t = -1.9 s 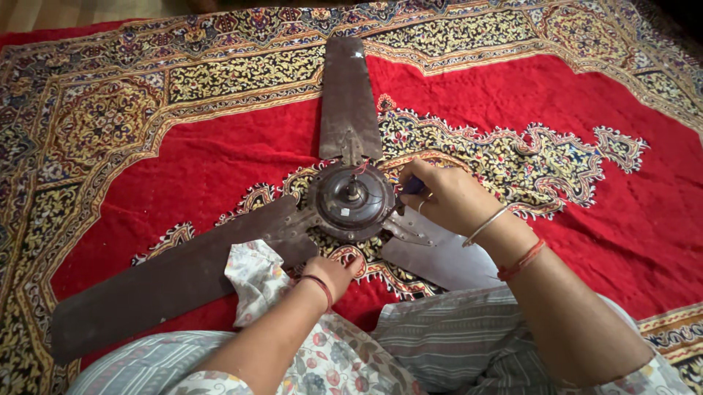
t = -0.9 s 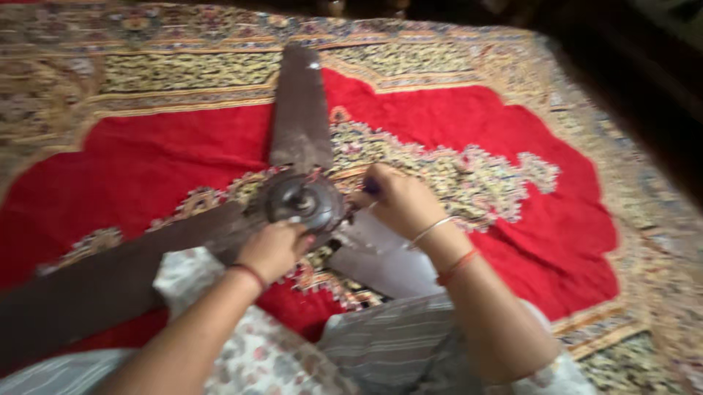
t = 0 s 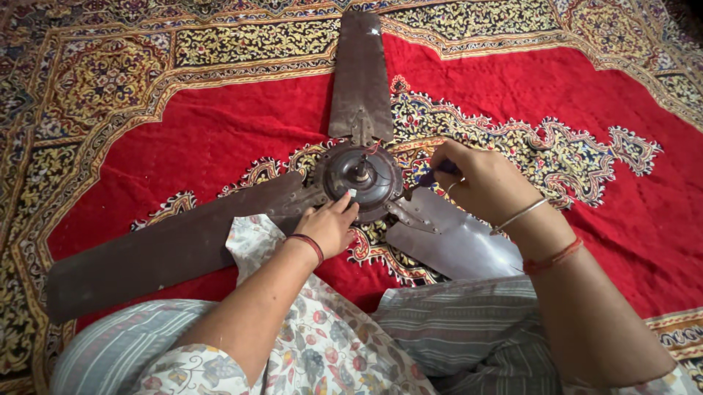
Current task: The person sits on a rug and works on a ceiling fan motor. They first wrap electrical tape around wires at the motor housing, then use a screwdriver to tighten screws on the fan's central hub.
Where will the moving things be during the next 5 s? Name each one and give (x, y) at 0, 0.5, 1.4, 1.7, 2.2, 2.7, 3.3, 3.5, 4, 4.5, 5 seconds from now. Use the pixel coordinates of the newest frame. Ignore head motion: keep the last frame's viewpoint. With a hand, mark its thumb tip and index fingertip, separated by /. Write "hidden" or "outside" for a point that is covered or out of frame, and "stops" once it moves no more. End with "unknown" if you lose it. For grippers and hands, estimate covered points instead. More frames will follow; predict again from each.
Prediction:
right hand: (438, 177)/(437, 161) (439, 188)/(427, 173) (423, 181)/(444, 173) (420, 184)/(444, 185) (428, 171)/(436, 164) (436, 168)/(427, 152) (428, 161)/(427, 140) (436, 158)/(431, 141) (433, 159)/(436, 144) (441, 155)/(440, 135) (447, 153)/(442, 128)

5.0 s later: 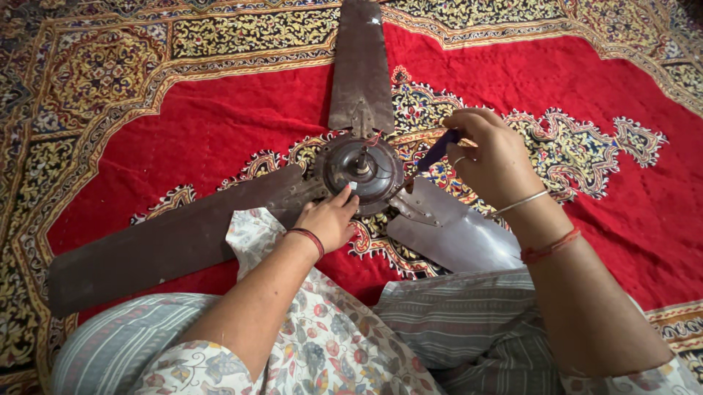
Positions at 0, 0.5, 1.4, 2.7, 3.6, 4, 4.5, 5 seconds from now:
right hand: (451, 145)/(446, 119) (441, 147)/(442, 135) (451, 150)/(445, 134) (457, 145)/(442, 134) (452, 148)/(434, 138) (438, 144)/(435, 122) (442, 150)/(449, 143) (455, 149)/(454, 142)

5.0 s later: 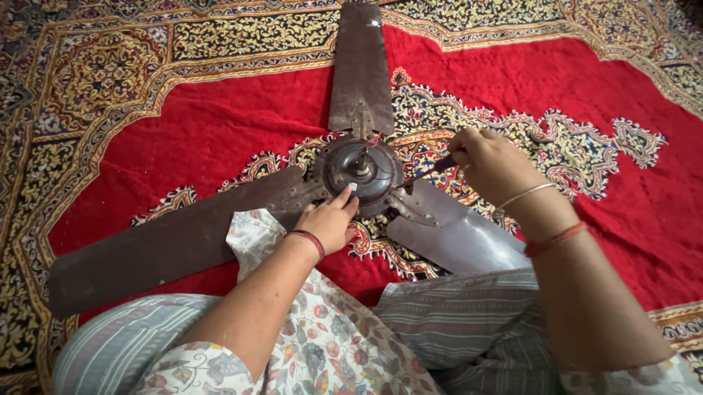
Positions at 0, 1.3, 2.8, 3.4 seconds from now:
purple-handled screwdriver: (440, 166) (434, 160) (434, 152) (421, 148)
right hand: (454, 151)/(453, 144) (450, 142)/(451, 132) (452, 138)/(456, 118) (433, 136)/(434, 116)

